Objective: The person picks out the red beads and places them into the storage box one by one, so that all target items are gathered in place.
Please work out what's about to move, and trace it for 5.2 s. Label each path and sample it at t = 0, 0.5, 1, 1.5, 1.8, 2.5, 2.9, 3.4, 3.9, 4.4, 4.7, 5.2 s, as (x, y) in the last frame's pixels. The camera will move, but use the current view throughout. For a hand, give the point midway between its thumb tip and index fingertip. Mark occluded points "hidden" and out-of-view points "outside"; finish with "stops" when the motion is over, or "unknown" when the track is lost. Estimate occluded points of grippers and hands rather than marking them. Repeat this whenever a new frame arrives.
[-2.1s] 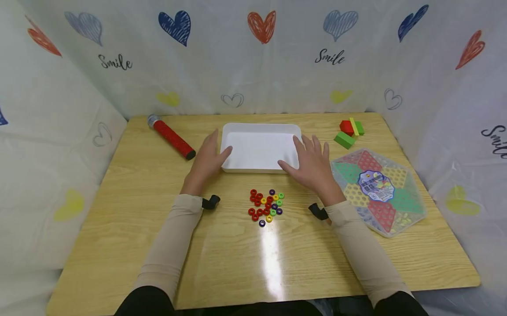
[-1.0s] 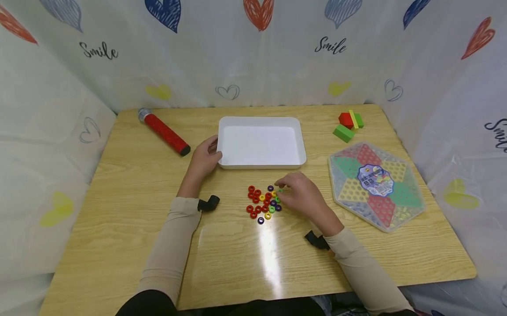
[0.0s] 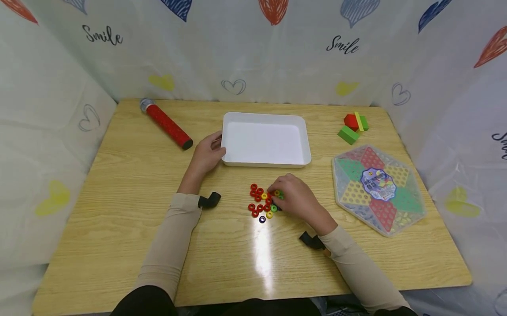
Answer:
red bead: (270, 195) (271, 193) (274, 165) (279, 138) (277, 135) (279, 138) stops
right hand: (267, 197) (267, 196) (272, 168) (278, 140) (276, 135) (279, 139) (280, 139) (278, 138) (270, 150) (264, 175) (265, 193) (264, 206)

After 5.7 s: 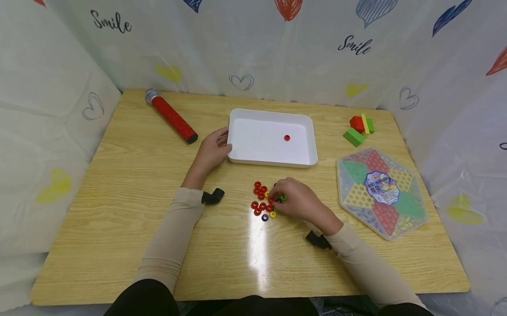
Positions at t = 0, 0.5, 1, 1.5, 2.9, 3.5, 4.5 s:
red bead: (271, 200) (270, 200) (276, 179) (282, 152) (276, 136) (276, 138) hidden
right hand: (270, 204) (269, 204) (273, 184) (280, 155) (274, 137) (274, 136) (275, 146)

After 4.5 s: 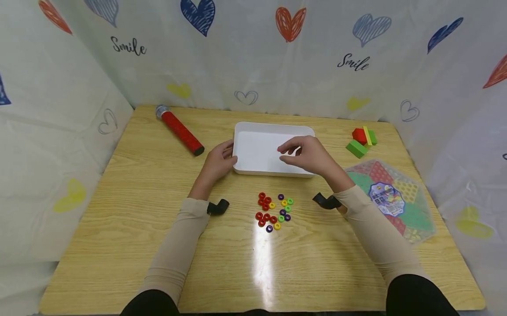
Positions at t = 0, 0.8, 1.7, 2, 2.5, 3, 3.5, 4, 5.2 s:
red bead: (268, 200) (268, 200) (266, 191) (267, 173) (267, 150) (266, 139) (265, 141) stops
right hand: (279, 156) (264, 196) (262, 196) (263, 177) (265, 152) (262, 140) (263, 141) (262, 142) (266, 157)

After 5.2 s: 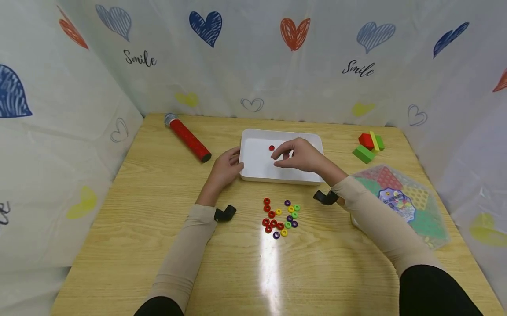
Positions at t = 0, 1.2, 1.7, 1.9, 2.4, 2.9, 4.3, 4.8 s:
red bead: (266, 201) (266, 201) (266, 201) (266, 201) (270, 187) (276, 166) (282, 146) (282, 149)
right hand: (272, 162) (265, 203) (263, 203) (263, 203) (268, 190) (274, 168) (281, 147) (281, 147)

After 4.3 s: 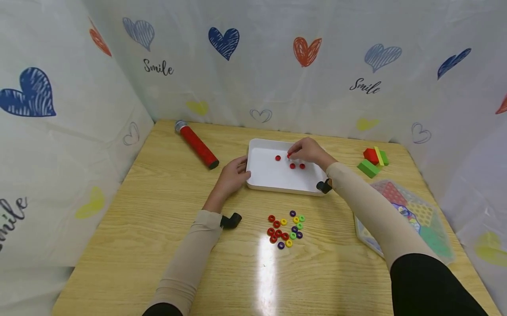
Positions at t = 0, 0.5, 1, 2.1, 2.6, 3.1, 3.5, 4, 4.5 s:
red bead: (271, 219) (271, 219) (271, 219) (271, 219) (273, 217) (273, 217) (277, 205) (284, 183) (283, 168)
right hand: (288, 156) (288, 156) (291, 154) (274, 203) (270, 219) (269, 220) (274, 208) (281, 186) (281, 171)

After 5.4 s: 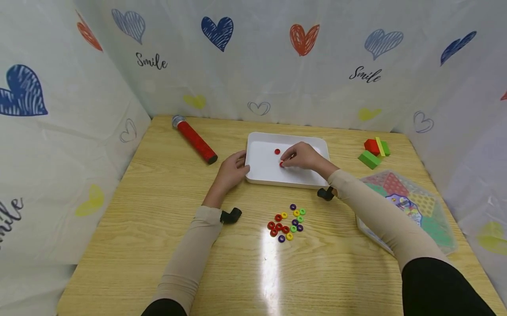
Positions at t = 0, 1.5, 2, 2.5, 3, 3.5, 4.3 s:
red bead: (278, 218) (278, 218) (278, 218) (280, 216) (286, 203) (298, 172) (292, 171)
right hand: (281, 164) (278, 213) (277, 219) (276, 220) (284, 205) (296, 175) (291, 173)

